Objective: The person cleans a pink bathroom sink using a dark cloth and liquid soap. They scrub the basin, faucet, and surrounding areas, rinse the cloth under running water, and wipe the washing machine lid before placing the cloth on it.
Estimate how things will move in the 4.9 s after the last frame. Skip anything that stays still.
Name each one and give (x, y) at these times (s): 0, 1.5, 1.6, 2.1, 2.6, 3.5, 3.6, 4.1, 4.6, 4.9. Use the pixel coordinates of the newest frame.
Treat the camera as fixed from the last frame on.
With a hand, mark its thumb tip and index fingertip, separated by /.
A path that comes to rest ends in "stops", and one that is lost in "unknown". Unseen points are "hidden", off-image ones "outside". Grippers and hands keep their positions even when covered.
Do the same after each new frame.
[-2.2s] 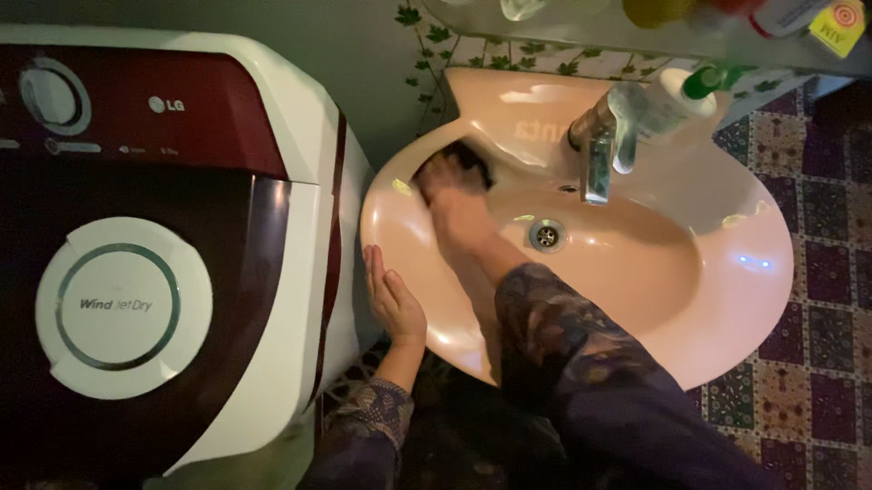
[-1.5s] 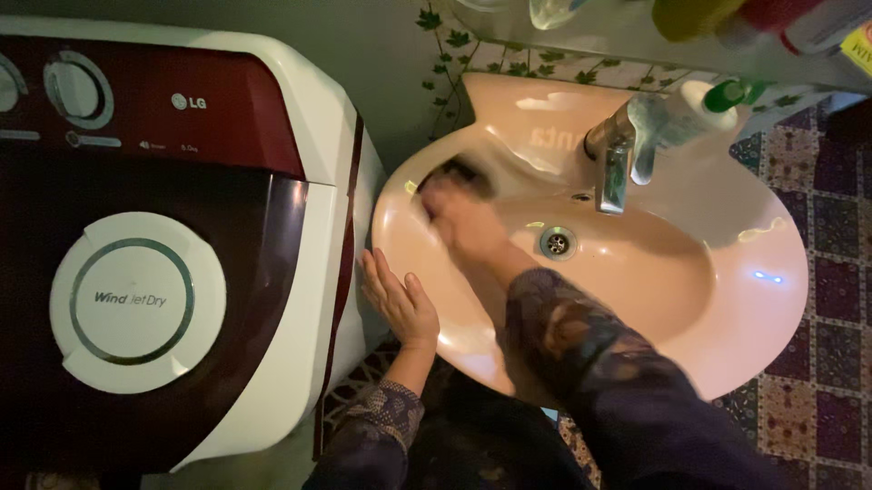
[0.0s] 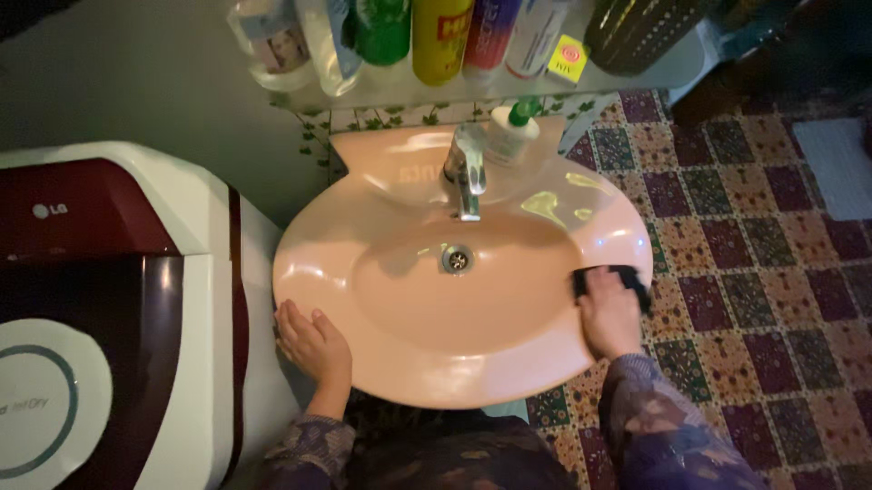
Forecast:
dark cleaning cloth: (610, 283) (570, 152) (554, 156) (586, 261) (553, 153) (515, 137) (473, 146) (467, 145) (469, 134) (481, 163)
white soap bottle with green pump: (512, 133) (512, 133) (521, 135) (547, 221) (440, 248) (418, 238) (415, 241) (403, 243) (400, 245) (392, 247)
left hand: (317, 311)/(287, 301) (334, 311)/(313, 293) (334, 313)/(312, 294) (478, 274)/(461, 233) (461, 259)/(433, 245) (437, 246)/(411, 233) (432, 249)/(409, 239) (421, 254)/(400, 238) (419, 258)/(398, 244) (412, 260)/(389, 242)
right hand: (581, 297)/(591, 271) (563, 135)/(574, 120) (538, 136)/(550, 121) (559, 241)/(554, 224) (543, 142)/(549, 130) (519, 148)/(515, 135) (494, 143)/(491, 139) (486, 143)/(474, 136) (482, 136)/(474, 139) (500, 166)/(481, 147)

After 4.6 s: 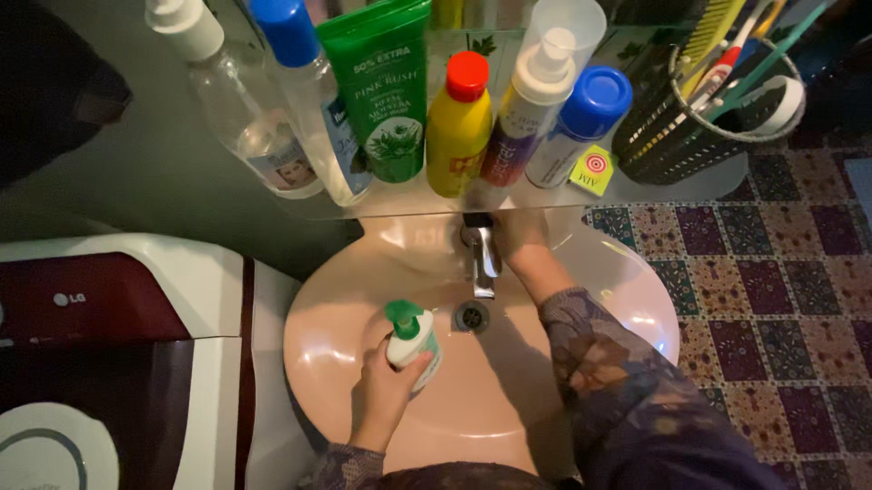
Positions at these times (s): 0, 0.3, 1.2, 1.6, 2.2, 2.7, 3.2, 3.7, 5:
dark cleaning cloth: (484, 225) (495, 263) (510, 315) (484, 295) (510, 334) (491, 376) (485, 381) (488, 379) (478, 316)
white soap bottle with green pump: (411, 339) (403, 342) (399, 342) (394, 340) (417, 373) (428, 397) (435, 396) (437, 393) (434, 226)
left hand: (429, 356)/(409, 335) (422, 359)/(401, 335) (418, 358)/(395, 339) (412, 355)/(388, 336) (431, 395)/(395, 356) (427, 412)/(436, 366) (424, 410)/(447, 371) (425, 406)/(453, 372) (437, 233)/(411, 212)
right hand: (497, 229)/(490, 228) (514, 266)/(495, 248) (523, 318)/(508, 301) (504, 304)/(491, 294) (524, 320)/(500, 319) (508, 357)/(476, 353) (500, 371)/(473, 361) (501, 369)/(474, 363) (503, 331)/(483, 300)

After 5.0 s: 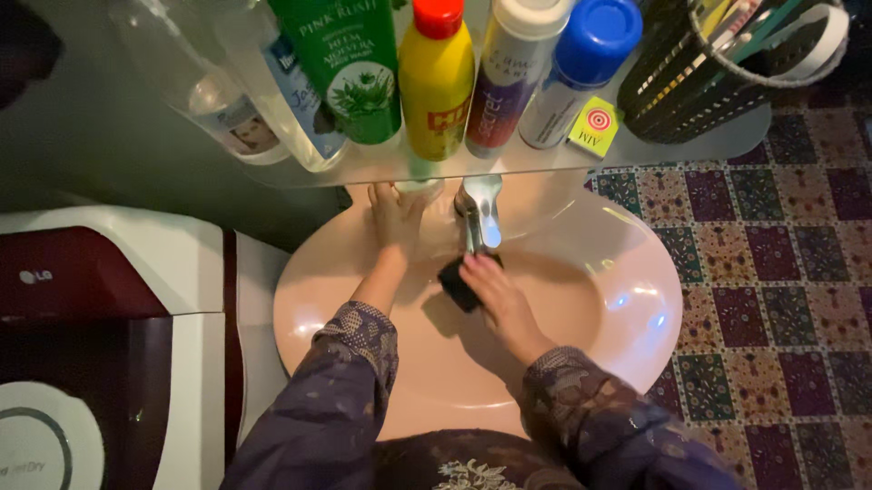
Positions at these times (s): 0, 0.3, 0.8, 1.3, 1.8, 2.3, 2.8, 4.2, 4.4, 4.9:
dark cleaning cloth: (463, 282) (490, 294) (477, 295) (478, 300) (479, 249) (468, 237) (508, 237) hidden (519, 190) (462, 269)
white soap bottle with green pump: (416, 188) (415, 189) (415, 189) (415, 189) (415, 189) (415, 189) (415, 189) (415, 189) (411, 191) (354, 237)
left hand: (423, 196)/(394, 174) (425, 222)/(419, 208) (460, 211)/(477, 208) (444, 287)/(447, 291) (403, 314)/(406, 308) (427, 308)/(429, 298) (453, 280)/(467, 251) (407, 262)/(396, 241) (429, 206)/(395, 175) (372, 252)/(344, 241)
right hand: (490, 297)/(468, 266) (496, 289)/(481, 277) (488, 263)/(469, 268) (468, 267)/(461, 273) (488, 273)/(487, 248) (485, 273)/(470, 237) (513, 252)/(506, 229) (522, 193)/(525, 181) (508, 213)/(505, 191) (465, 263)/(469, 229)

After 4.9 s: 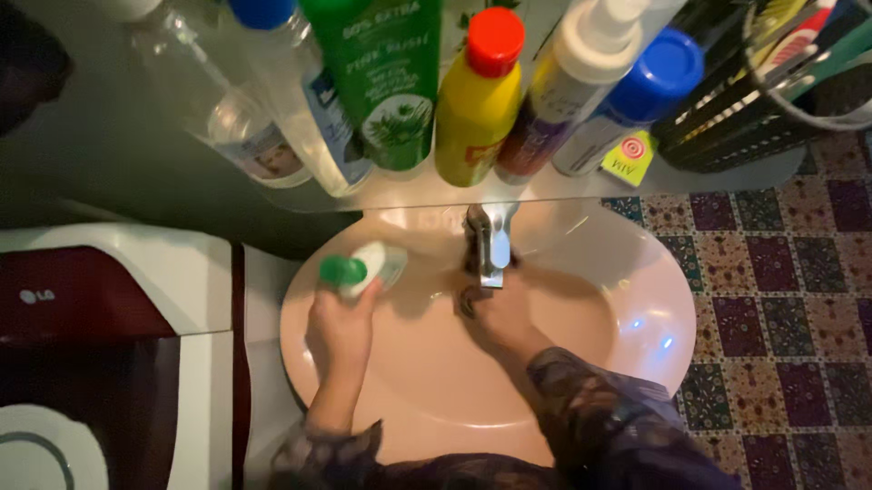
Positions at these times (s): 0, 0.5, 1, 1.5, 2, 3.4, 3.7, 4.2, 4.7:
dark cleaning cloth: (470, 295) (417, 264) (368, 235) (556, 320) (509, 294) (564, 342) (493, 414) (532, 310) (559, 305)
white soap bottle with green pump: (365, 269) (313, 371) (312, 385) (334, 378) (338, 396) (423, 211) (428, 219) stops
left hand: (381, 282)/(353, 269) (333, 379)/(302, 357) (334, 395)/(304, 369) (350, 390)/(324, 363) (359, 408)/(328, 383) (429, 235)/(386, 215) (428, 363)/(420, 346) (635, 461)/(608, 432) outside
right hand: (473, 289)/(478, 255) (394, 223)/(414, 206) (373, 278)/(374, 266) (520, 367)/(525, 339) (499, 339)/(500, 305) (530, 383)/(540, 351) (500, 451)/(489, 411) (534, 310)/(532, 306) (555, 304)/(560, 297)

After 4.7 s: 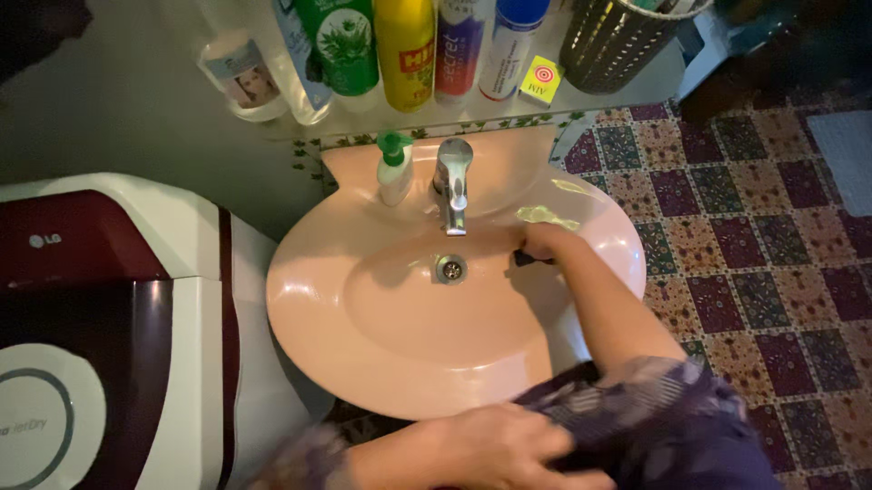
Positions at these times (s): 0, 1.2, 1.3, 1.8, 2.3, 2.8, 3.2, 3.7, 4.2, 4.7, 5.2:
dark cleaning cloth: (527, 257) (499, 270) (503, 267) (498, 267) (459, 285) (462, 302) (468, 308) (405, 269) (404, 334) (392, 356) (589, 235)
left hand: (546, 471)/(583, 469) (585, 372)/(579, 344) (592, 399)/(579, 359) (593, 405)/(579, 374) (437, 252)/(430, 256) (415, 284)/(416, 279) (371, 296)/(369, 291) (339, 328)/(341, 322) (343, 326)/(345, 323) stops
right hand: (523, 256)/(528, 251) (499, 262)/(495, 264) (499, 261)/(495, 262) (494, 261)/(488, 260) (444, 262)/(441, 270) (459, 313)/(461, 309) (478, 327)/(469, 321) (411, 304)/(401, 279) (417, 353)/(411, 344) (407, 373)/(391, 351) (559, 252)/(585, 222)

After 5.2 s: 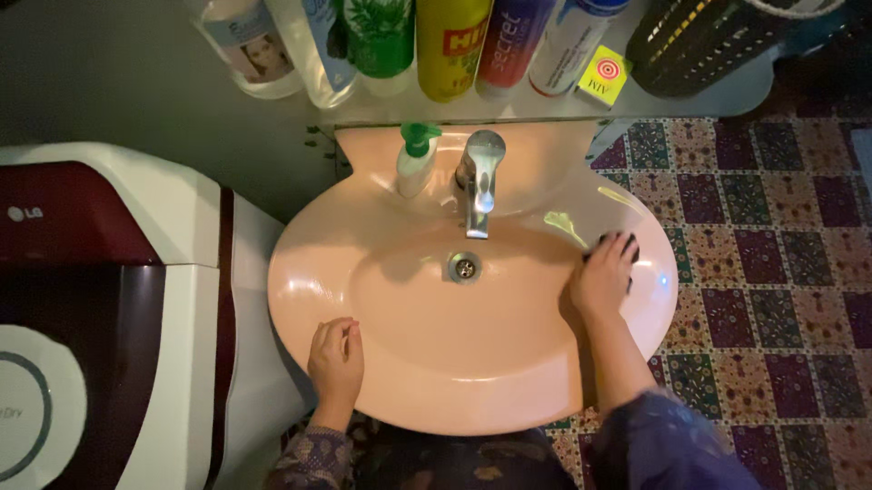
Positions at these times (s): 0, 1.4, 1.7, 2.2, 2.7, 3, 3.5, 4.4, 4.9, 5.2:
dark cleaning cloth: (616, 249) (526, 163) (473, 222) (476, 243) (509, 164) (500, 168) (502, 169) (480, 144) (421, 276) (428, 186)
white soap bottle with green pump: (416, 162) (416, 162) (416, 162) (416, 162) (416, 162) (416, 162) (416, 162) (417, 163) (356, 223) (320, 294)
left hand: (354, 328)/(352, 324) (354, 329)/(352, 329) (356, 328)/(353, 329) (358, 329)/(356, 332) (363, 331)/(360, 334) (362, 329)/(358, 332) (360, 328)/(355, 331) (427, 185)/(394, 151) (374, 234)/(355, 224) (342, 304)/(317, 276)
right hand: (581, 263)/(613, 235) (526, 164)/(521, 150) (485, 219)/(485, 211) (485, 234)/(483, 229) (506, 125)/(481, 144) (506, 143)/(487, 145) (503, 129)/(490, 136) (496, 177)/(472, 155) (441, 269)/(417, 257) (393, 215)/(408, 178)

